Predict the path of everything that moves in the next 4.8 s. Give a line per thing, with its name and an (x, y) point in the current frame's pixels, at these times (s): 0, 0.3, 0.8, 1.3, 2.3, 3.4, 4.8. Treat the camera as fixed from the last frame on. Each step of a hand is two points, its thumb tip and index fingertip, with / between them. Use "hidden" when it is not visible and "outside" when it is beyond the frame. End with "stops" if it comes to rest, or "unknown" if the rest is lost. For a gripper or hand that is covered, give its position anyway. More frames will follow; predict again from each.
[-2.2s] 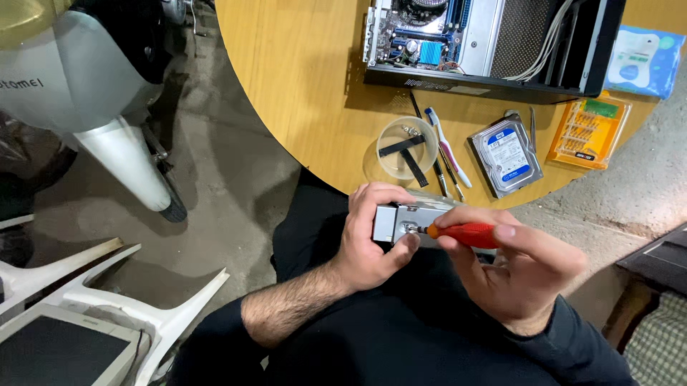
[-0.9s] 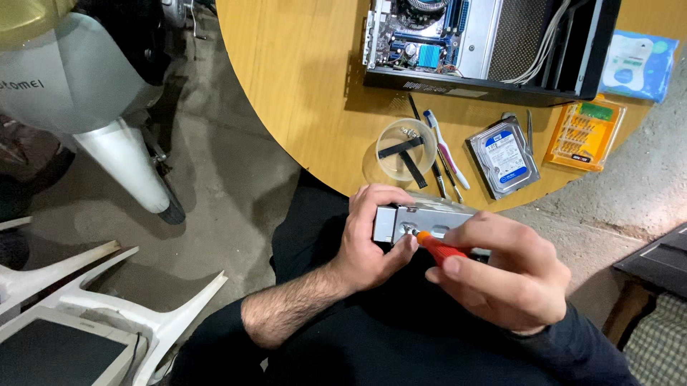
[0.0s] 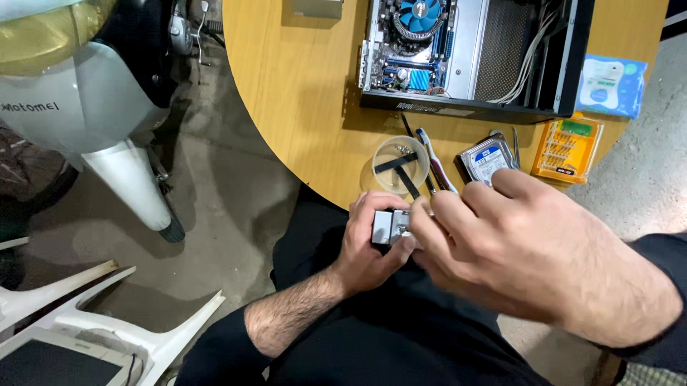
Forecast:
silver optical drive in metal bracket: (399, 225) (398, 226) (400, 228) (401, 229) (401, 232) (409, 233) (411, 232)
orange-handled screwdriver: (430, 233) (428, 231) (424, 229) hidden hidden (415, 239) hidden
left hand: (413, 238)/(403, 208) (414, 236)/(403, 208) (410, 240)/(386, 215) (413, 253)/(385, 215) (397, 267)/(383, 220) (403, 265)/(384, 221) (416, 253)/(409, 215)
right hand: (413, 234)/(453, 229) (418, 238)/(449, 232) (444, 231)/(447, 245) (443, 235)/(444, 251) (435, 235)/(450, 255) (446, 239)/(465, 256) (428, 257)/(441, 266)

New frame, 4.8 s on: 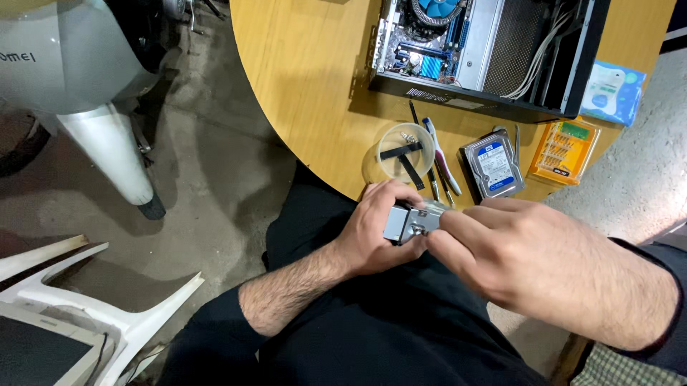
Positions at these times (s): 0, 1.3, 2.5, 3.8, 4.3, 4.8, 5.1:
silver optical drive in metal bracket: (423, 220) (414, 209) (446, 213) (400, 204) (396, 206) stops
left hand: (429, 241)/(420, 202) (438, 222)/(418, 191) (442, 224)/(421, 188) (435, 230)/(419, 186) (430, 232)/(418, 186) (435, 240)/(417, 191) (434, 235)/(418, 189)
right hand: (444, 244)/(457, 254) (431, 241)/(452, 213) (508, 204)/(539, 191) (430, 208)/(441, 217) (431, 210)/(431, 215) (437, 211)/(422, 210) (422, 213)/(425, 207)

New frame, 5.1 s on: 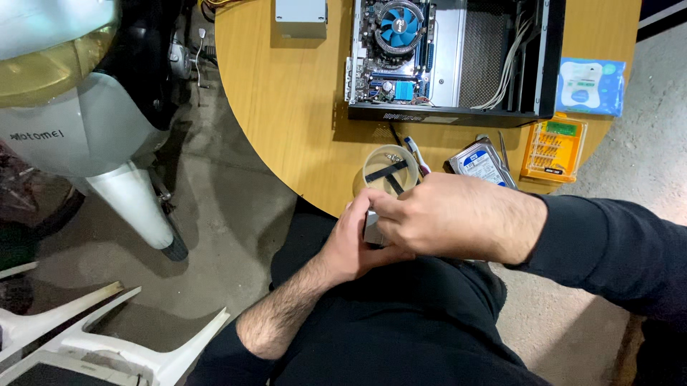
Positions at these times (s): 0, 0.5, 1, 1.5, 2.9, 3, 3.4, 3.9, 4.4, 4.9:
silver optical drive in metal bracket: (372, 228) (426, 233) (429, 233) (430, 234) (428, 238) (427, 238) (427, 238) (426, 238) (426, 236) (378, 231)
orange-handled screwdriver: hidden (523, 242) (520, 233) (516, 233) (509, 233) (510, 234) (509, 234) (508, 234) (482, 247) (408, 233)
left hand: (412, 251)/(392, 208) (412, 247)/(399, 206) (415, 247)/(394, 208) (415, 247)/(381, 213) (381, 249)/(395, 214) (377, 255)/(392, 215) stops
right hand: (396, 231)/(399, 225) (489, 226)/(492, 225) (491, 210)/(495, 216) (486, 209)/(491, 215) (478, 211)/(482, 216) (478, 210)/(483, 217) (478, 211)/(482, 217) (478, 210)/(480, 217) (465, 244)/(453, 238) (389, 248)/(406, 233)

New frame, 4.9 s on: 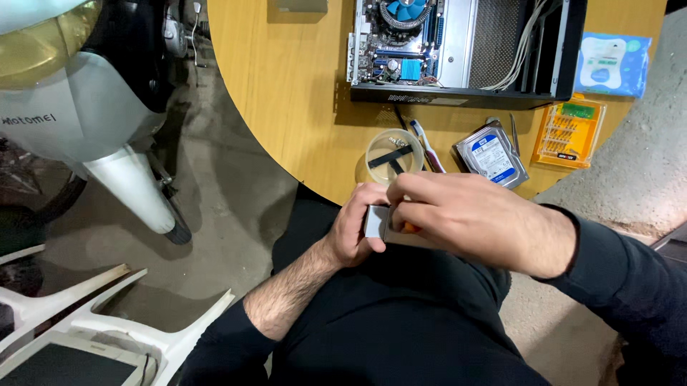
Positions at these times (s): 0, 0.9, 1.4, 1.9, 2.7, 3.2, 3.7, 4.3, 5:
silver optical drive in metal bracket: (379, 223) (427, 240) (429, 232) (427, 226) (408, 219) (398, 219) (389, 219) stops
orange-handled screwdriver: (410, 226) (387, 216) (402, 205) (443, 191) (453, 251) (412, 225) hidden hidden hidden
right hand: (389, 242)/(408, 226) (384, 233)/(386, 214) (395, 224)/(397, 210) (426, 217)/(421, 192) (432, 262)/(427, 244) (434, 254)/(417, 236) (407, 235)/(439, 236) (423, 228)/(435, 240) (411, 246)/(421, 245)

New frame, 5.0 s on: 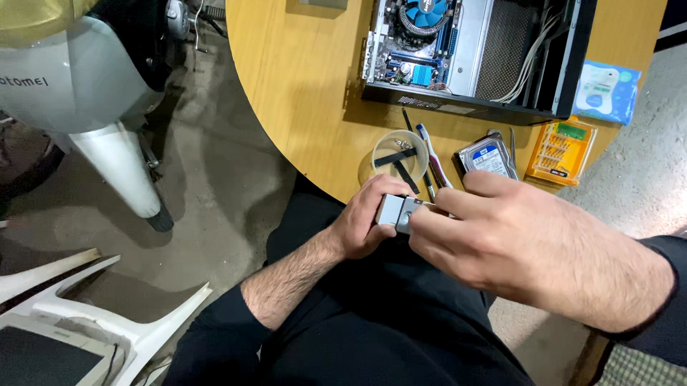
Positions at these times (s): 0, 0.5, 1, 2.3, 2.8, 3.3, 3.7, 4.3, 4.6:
right hand: (432, 236)/(441, 237) (436, 219)/(436, 229) (440, 224)/(451, 242) (423, 219)/(464, 233) (438, 221)/(463, 244) (434, 227)/(459, 241) (453, 228)/(460, 241) (458, 224)/(448, 236) (458, 221)/(458, 238)

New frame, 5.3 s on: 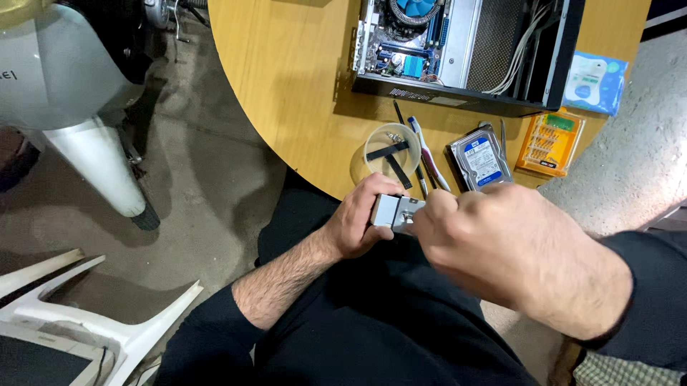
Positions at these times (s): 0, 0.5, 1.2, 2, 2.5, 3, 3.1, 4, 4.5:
silver optical drive in metal bracket: (403, 213) (394, 213) (400, 211) (398, 211) (401, 212) (396, 212) (399, 212) (437, 220) (432, 220)
right hand: (440, 224)/(450, 234) (451, 220)/(438, 228) (438, 231)/(442, 237) (440, 227)/(441, 237) (437, 218)/(449, 233) (433, 220)/(433, 231) (442, 225)/(440, 235) (490, 248)/(533, 250) (490, 247)/(527, 251)

